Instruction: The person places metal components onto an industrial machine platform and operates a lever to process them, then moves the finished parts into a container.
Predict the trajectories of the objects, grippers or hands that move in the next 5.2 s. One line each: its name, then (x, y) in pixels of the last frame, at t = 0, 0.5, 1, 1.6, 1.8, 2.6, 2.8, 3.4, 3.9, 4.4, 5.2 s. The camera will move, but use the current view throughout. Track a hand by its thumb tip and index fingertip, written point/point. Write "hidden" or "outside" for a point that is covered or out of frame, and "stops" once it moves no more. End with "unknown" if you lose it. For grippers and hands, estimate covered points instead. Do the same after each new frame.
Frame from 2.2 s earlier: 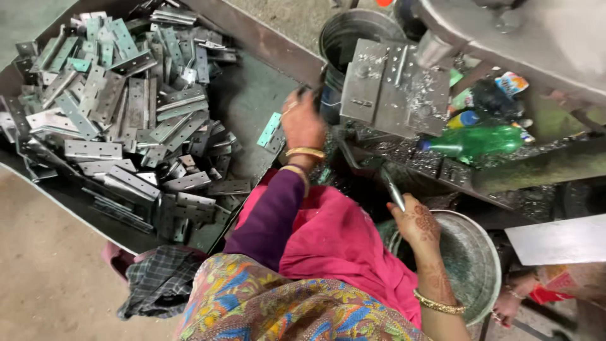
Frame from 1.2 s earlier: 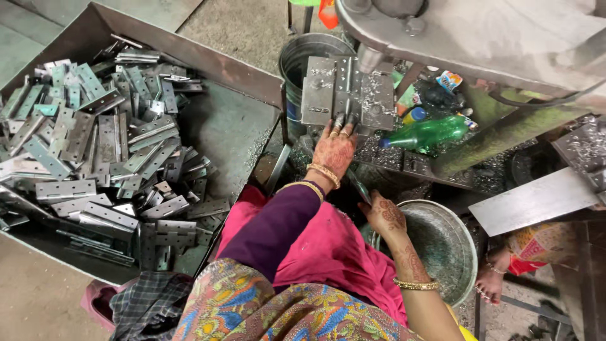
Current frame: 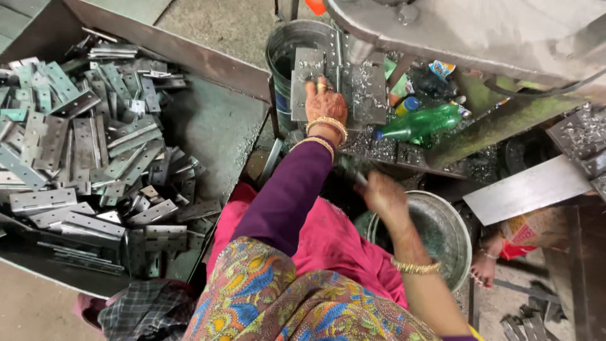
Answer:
bent metal lever handle: (356, 174) (344, 177) (344, 179) (349, 173) (352, 172) (346, 183) (354, 181) (350, 183) (344, 184) (344, 144) (350, 172)
steel hinge with teal sheen: (334, 83) (329, 67) (329, 61) (340, 84) (331, 102) (335, 81) (336, 87) (336, 70) (335, 75) stops
steel hinge: hidden hidden hidden hidden hidden hidden hidden hidden hidden (239, 131) (330, 113)
left hand: (338, 101)/(333, 104) (329, 94)/(326, 87) (331, 92)/(325, 85) (346, 114)/(343, 113) (328, 130)/(327, 121) (336, 109)/(331, 108) (336, 109)/(331, 110) (340, 99)/(334, 90) (194, 138)/(186, 121) (237, 134)/(237, 125) (334, 133)/(329, 124)
right hand: (356, 186)/(369, 185) (350, 199)/(363, 192) (350, 206)/(363, 198) (349, 186)/(361, 177) (350, 187)/(364, 183) (352, 204)/(365, 195) (357, 198)/(369, 196) (355, 201)/(367, 192) (353, 211)/(362, 204) (297, 172)/(301, 154) (360, 185)/(370, 185)

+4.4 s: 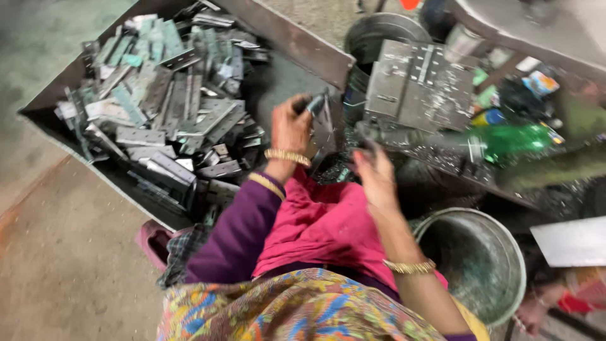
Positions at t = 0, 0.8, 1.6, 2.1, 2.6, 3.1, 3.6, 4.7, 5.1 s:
bent metal lever handle: (417, 139) (413, 170) (400, 182) (403, 181) (403, 176) (408, 171) (414, 178) (408, 180) (408, 176)
steel hinge with teal sheen: (426, 64) (426, 64) (430, 38) hidden hidden hidden hidden hidden hidden
steel hinge: (312, 106) (403, 107) (413, 76) (415, 69) (412, 64) (417, 84) (404, 91) (406, 83) (407, 79)
left hand: (310, 108)/(313, 100) (406, 127)/(402, 117) (412, 98)/(406, 93) (408, 93)/(404, 86) (409, 96)/(406, 87) (431, 94)/(426, 94) (406, 110)/(405, 100) (404, 104)/(401, 98) (405, 100)/(402, 95)
right hand: (360, 157)/(368, 140) (420, 186)/(431, 188) (401, 204)/(416, 208) (403, 202)/(418, 207) (406, 199)/(420, 199) (408, 187)/(422, 183) (419, 193)/(425, 192) (407, 196)/(418, 195) (406, 195)/(420, 193)

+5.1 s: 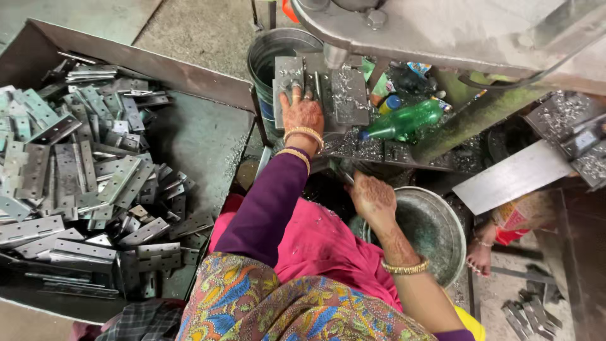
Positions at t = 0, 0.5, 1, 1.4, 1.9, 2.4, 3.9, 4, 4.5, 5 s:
bent metal lever handle: (343, 173) (342, 177) (337, 178) (335, 181) (341, 187) (343, 172) (335, 179) (339, 186) (336, 176) (342, 170)
steel hinge: (314, 87) (320, 80) (315, 82) (309, 81) (313, 82) (327, 67) (311, 48) (315, 56) hidden hidden
steel hinge: hidden hidden hidden hidden hidden (128, 182) (313, 81) (316, 89) (310, 78) (311, 89)
left hand: (316, 107)/(314, 104) (318, 100)/(314, 101) (316, 108)/(312, 101) (312, 108)/(308, 102) (293, 115)/(290, 101) (151, 185)/(149, 181) (316, 108)/(311, 98) (314, 111)/(310, 103) (311, 98)/(307, 94) (317, 122)/(308, 107)
right hand: (347, 192)/(358, 186) (349, 195)/(358, 186) (345, 194)/(356, 188) (342, 200)/(351, 190) (348, 202)/(354, 197) (358, 196)/(363, 183) (343, 198)/(352, 186) (342, 201)/(350, 189) (344, 193)/(353, 186) (351, 180)/(352, 179)

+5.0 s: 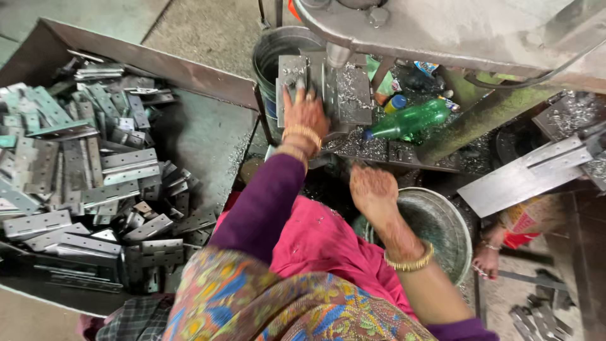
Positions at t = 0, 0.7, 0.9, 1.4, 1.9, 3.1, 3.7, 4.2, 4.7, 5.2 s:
bent metal lever handle: (348, 169) (354, 165) (354, 163) (343, 179) (341, 180) (337, 183) (331, 146) (331, 146) (357, 164) (352, 177)
steel hinge: (319, 87) (319, 80) (323, 92) (322, 93) (322, 80) (331, 71) (331, 71) (331, 71) (331, 71) (330, 57)
steel hinge: hidden hidden hidden hidden hidden hidden (230, 138) (301, 107) (331, 112) (331, 91)
left hand: (325, 120)/(316, 105) (325, 97)/(320, 91) (326, 110)/(322, 105) (326, 116)/(322, 114) (326, 105)/(322, 98) (204, 155)/(201, 145) (232, 155)/(225, 141) (294, 125)/(302, 106) (336, 146)/(335, 120) (334, 110)/(329, 102)
right hand: (357, 179)/(359, 178) (355, 175)/(360, 174) (358, 174)/(362, 177) (351, 195)/(359, 191) (352, 201)/(361, 190) (358, 198)/(364, 187) (290, 171)/(292, 152) (340, 108)/(354, 80) (366, 175)/(367, 178) (360, 194)/(372, 190)

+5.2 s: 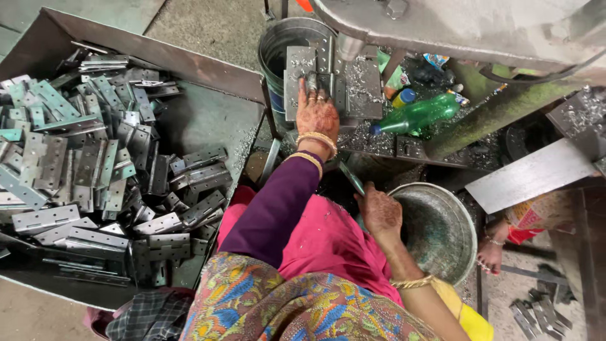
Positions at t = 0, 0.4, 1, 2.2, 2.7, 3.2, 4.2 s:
bent metal lever handle: (348, 175) (347, 178) (345, 174) (362, 138) (357, 142) (349, 173) (347, 179)
steel hinge: (329, 88) (324, 87) (326, 78) (328, 97) (330, 104) (328, 91) (328, 75)
left hand: (331, 107)/(326, 99) (330, 117)/(322, 116) (327, 100)/(321, 97) (335, 119)/(341, 105) (327, 131)/(323, 129) (329, 117)/(326, 108) (331, 101)/(325, 100)
right hand: (356, 192)/(368, 189) (352, 193)/(365, 190) (354, 196)/(368, 193) (359, 141)/(370, 130) (351, 152)/(365, 143) (353, 178)/(368, 190) (353, 187)/(366, 200)

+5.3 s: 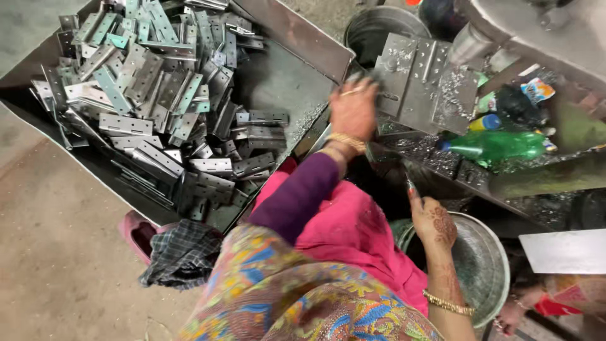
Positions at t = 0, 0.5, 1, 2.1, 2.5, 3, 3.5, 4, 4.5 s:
bent metal lever handle: (405, 175) (414, 176) (447, 128) (407, 162) (409, 163) (409, 157) (441, 140) (426, 145) (403, 172)
steel hinge: (429, 61) (429, 61) (429, 61) (441, 23) (442, 22) hidden hidden hidden hidden
steel hinge: (263, 118) (273, 109) (352, 127) (430, 61) (435, 58) (440, 41) (433, 77) (430, 78) (435, 69)
left hand: (364, 107)/(368, 88) (291, 117)/(290, 113) (340, 128)/(348, 107) (421, 90)/(416, 81) (419, 81)/(411, 80) (424, 72)/(420, 67) (405, 108)/(411, 93) (410, 111)/(406, 104) (416, 98)/(419, 82)
right hand: (407, 196)/(415, 210) (413, 197)/(428, 199) (365, 147)/(367, 136) (416, 172)/(422, 192) (417, 171)/(423, 192) (420, 170)/(423, 193) (443, 150)/(462, 147) (428, 151)/(438, 163) (410, 182)/(416, 195)

